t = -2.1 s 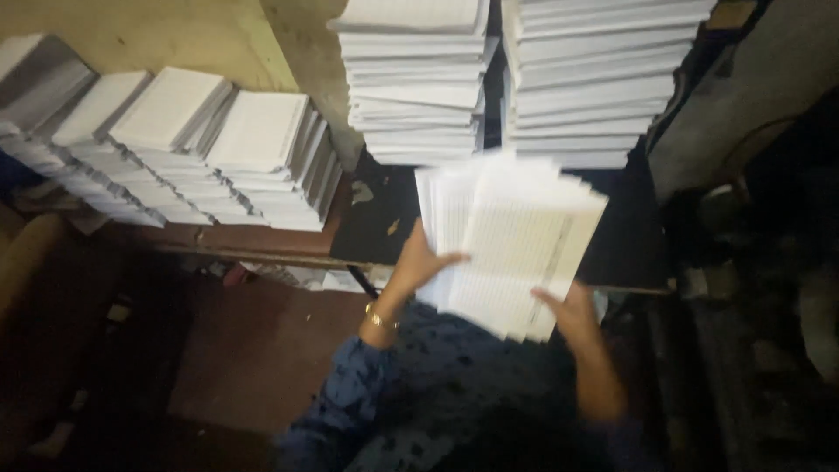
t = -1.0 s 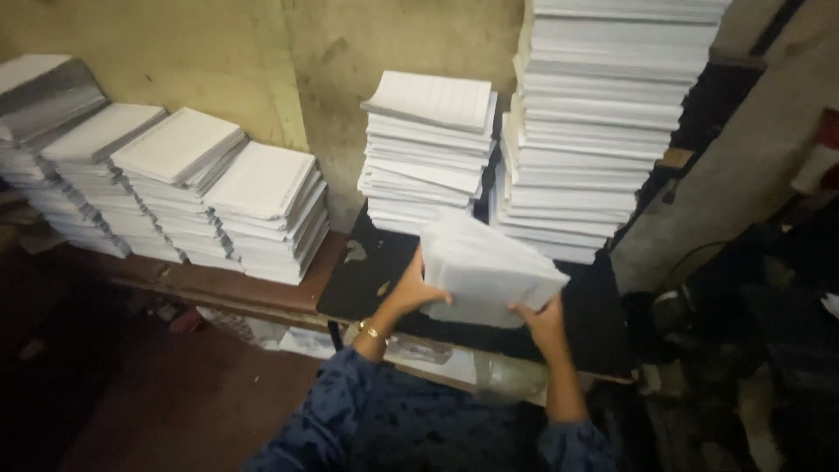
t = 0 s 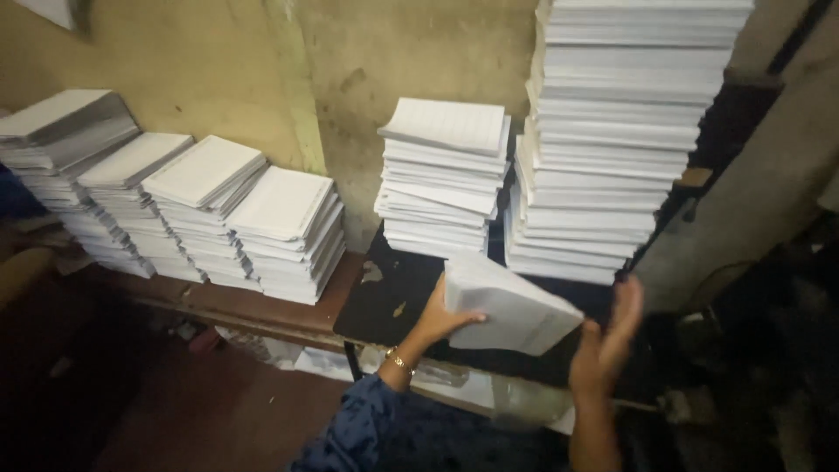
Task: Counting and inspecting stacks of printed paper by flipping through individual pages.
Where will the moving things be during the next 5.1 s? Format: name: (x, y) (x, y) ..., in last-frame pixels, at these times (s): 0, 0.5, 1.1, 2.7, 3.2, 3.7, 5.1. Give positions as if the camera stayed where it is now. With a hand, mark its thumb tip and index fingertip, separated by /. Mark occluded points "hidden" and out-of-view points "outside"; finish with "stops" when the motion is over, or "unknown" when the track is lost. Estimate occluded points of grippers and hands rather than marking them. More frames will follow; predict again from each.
bundle of printed sheets: (507, 307) (509, 285) (518, 282) (510, 287) stops
left hand: (483, 316)/(462, 265) (488, 319)/(464, 257) (494, 326)/(469, 256) (471, 328)/(456, 264) (444, 256)/(443, 233) (430, 268)/(454, 233) (438, 250)/(452, 234)
right hand: (594, 324)/(636, 287) (467, 301)/(495, 255) (443, 297)/(475, 244) (511, 321)/(529, 313) stops

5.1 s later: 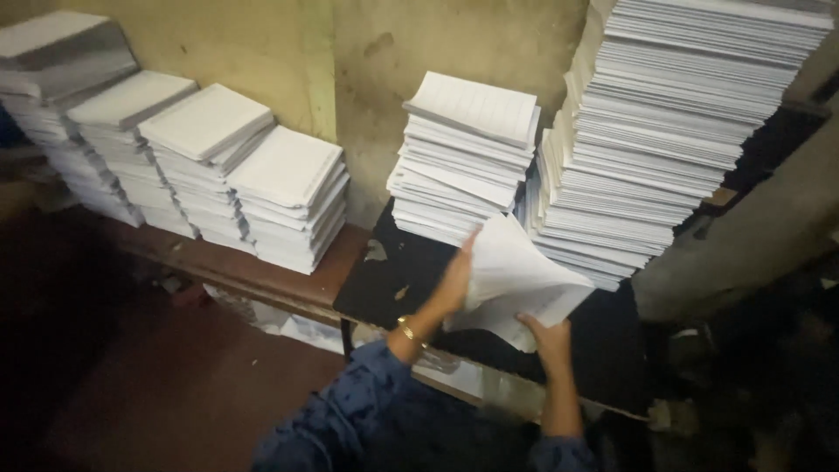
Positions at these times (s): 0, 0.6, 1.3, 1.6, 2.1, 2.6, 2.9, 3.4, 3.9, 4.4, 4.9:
bundle of printed sheets: (518, 282) (509, 274) (510, 277) (514, 281) (516, 283) (520, 288) (520, 287) (504, 323) (505, 352) (505, 345) (514, 337)
left hand: (457, 233)/(472, 219) (452, 218)/(473, 204) (439, 273)/(446, 220) (464, 345)/(458, 248) (472, 309)/(472, 262) (472, 299)/(465, 268) (470, 303)/(463, 270) (465, 329)/(460, 333) (466, 350)/(458, 355) (466, 358)/(459, 357) (470, 361)/(467, 362)
right hand: (515, 312)/(536, 303) (515, 313)/(536, 299) (511, 310)/(530, 300) (511, 314)/(534, 302) (523, 322)/(540, 312) (534, 324)/(547, 313) (531, 321)/(557, 305) (528, 341)/(532, 335) (530, 368)/(539, 372) (415, 322)/(416, 333) (428, 296)/(430, 308)

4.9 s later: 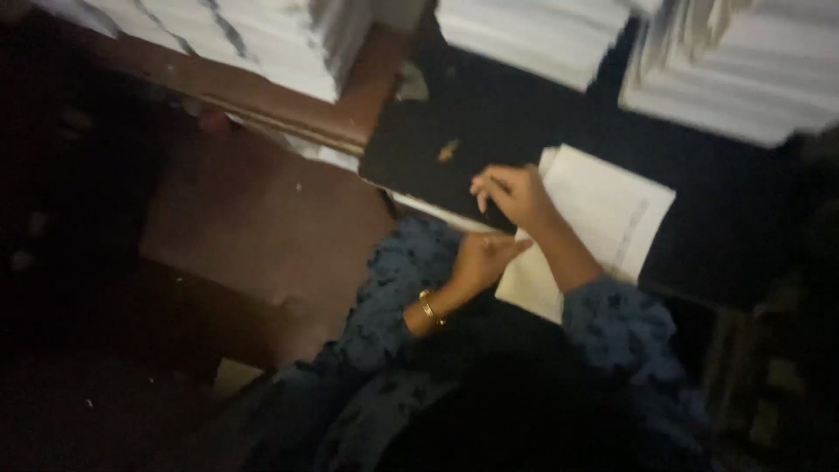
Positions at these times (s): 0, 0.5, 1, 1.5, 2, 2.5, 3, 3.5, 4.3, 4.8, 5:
bundle of printed sheets: (587, 233) (584, 246) (575, 247) (572, 236) (583, 248) (585, 246) (591, 250) (587, 253) (567, 242) (556, 249) (555, 262)
left hand: (523, 249)/(518, 248) (524, 246)/(520, 244) (513, 250)/(507, 251) (507, 257)/(499, 258) (520, 284)/(506, 275) (520, 289)/(501, 278) (522, 303)/(506, 288) (535, 304)/(518, 282) (519, 245)/(512, 245) (515, 261)/(508, 258) (516, 239)/(511, 244)
right hand: (474, 182)/(475, 198) (488, 150)/(486, 166) (481, 145)/(489, 153) (485, 128)/(495, 138) (491, 136)/(504, 144) (495, 133)/(507, 140) (495, 136)/(507, 144) (496, 130)/(504, 141) (534, 98)/(513, 121) (489, 125)/(494, 125) (491, 137)/(499, 140)

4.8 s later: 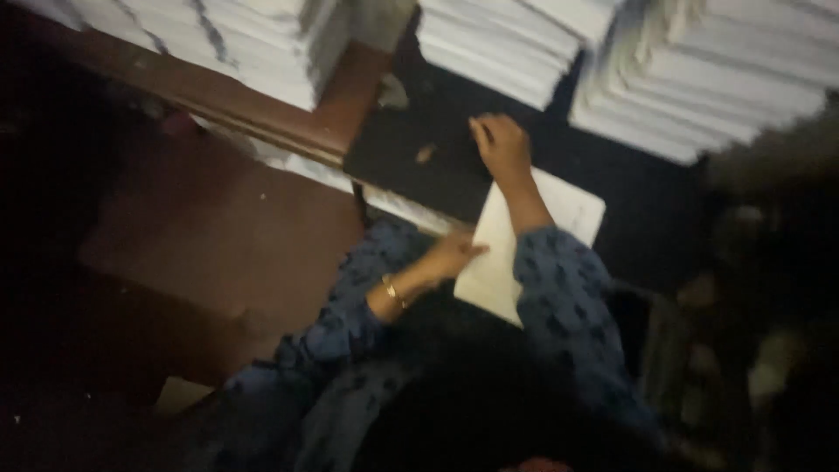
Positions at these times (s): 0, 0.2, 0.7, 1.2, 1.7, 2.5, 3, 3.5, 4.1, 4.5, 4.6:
bundle of printed sheets: (530, 246) (528, 258) (533, 270) (518, 286) (543, 261) (574, 191) (580, 184) (540, 258) (550, 266) (546, 255) (544, 256)
left hand: (492, 257)/(485, 257) (493, 239)/(486, 246) (482, 253)/(483, 258) (488, 262)/(479, 265) (504, 243)/(496, 216) (543, 176)/(533, 131) (522, 183)/(524, 164) (499, 244)/(488, 242) (510, 257)/(502, 247) (507, 255)/(501, 255) (507, 255)/(497, 252)
right hand: (473, 133)/(478, 134) (476, 141)/(483, 145) (455, 186)/(453, 168) (565, 215)/(585, 200) (563, 275)/(572, 265) (592, 217)/(621, 195) (594, 215)/(612, 198) (565, 276)/(570, 260) (451, 216)/(434, 203) (448, 199)/(435, 172) (449, 197)/(439, 170)

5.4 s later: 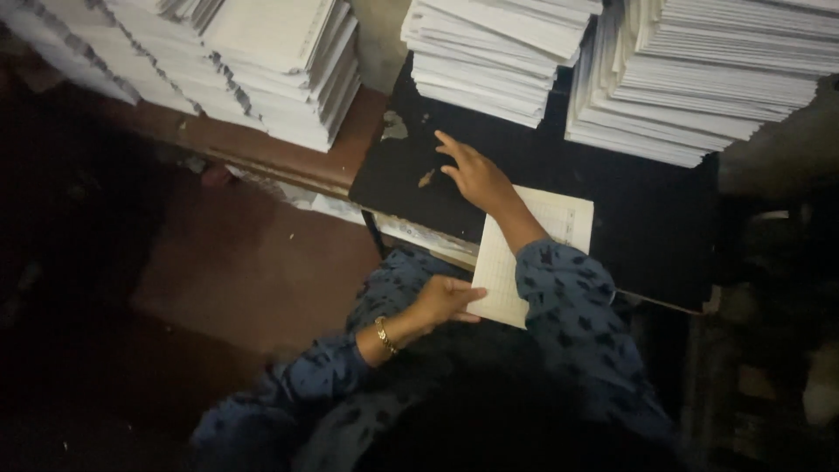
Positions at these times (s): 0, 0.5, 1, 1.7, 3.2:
bundle of printed sheets: (531, 257) (536, 259) (529, 272) (491, 288) outside
left hand: (480, 294)/(479, 295) (482, 299)/(480, 298) (484, 284)/(490, 283) (454, 279)/(465, 269) (322, 242)/(351, 230)
right hand: (444, 168)/(437, 134) (445, 170)/(441, 132) (440, 170)/(432, 144) (556, 225)/(556, 217) outside

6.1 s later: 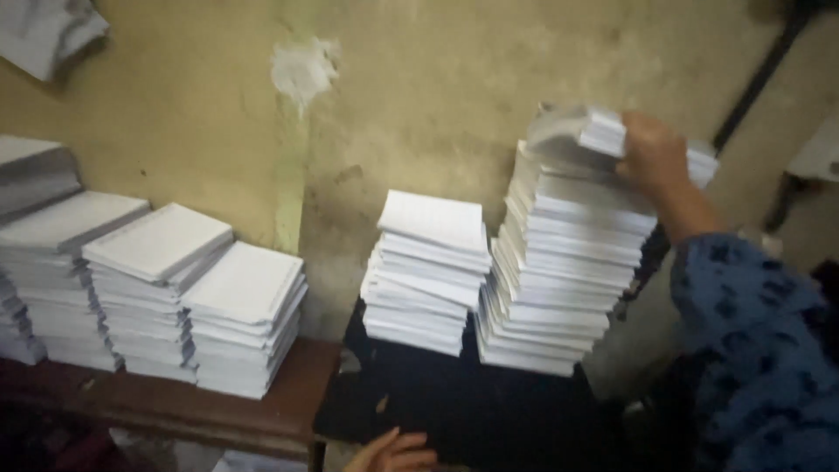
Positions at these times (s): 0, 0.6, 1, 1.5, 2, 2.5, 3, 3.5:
thick bundle of printed sheets: (610, 138) (518, 447) outside (598, 455) (614, 441) stops
thin set of printed sheets: hidden hidden hidden hidden hidden hidden (605, 435) outside
left hand: (395, 431)/(425, 439) (382, 391)/(448, 410) outside (564, 454)/(559, 446) (595, 445)/(575, 434) (571, 450)/(564, 463) (455, 460)/outside outside
right hand: (629, 161)/(624, 125) outside/(551, 463) outside outside/(643, 449) outside outside outside/(593, 464) outside

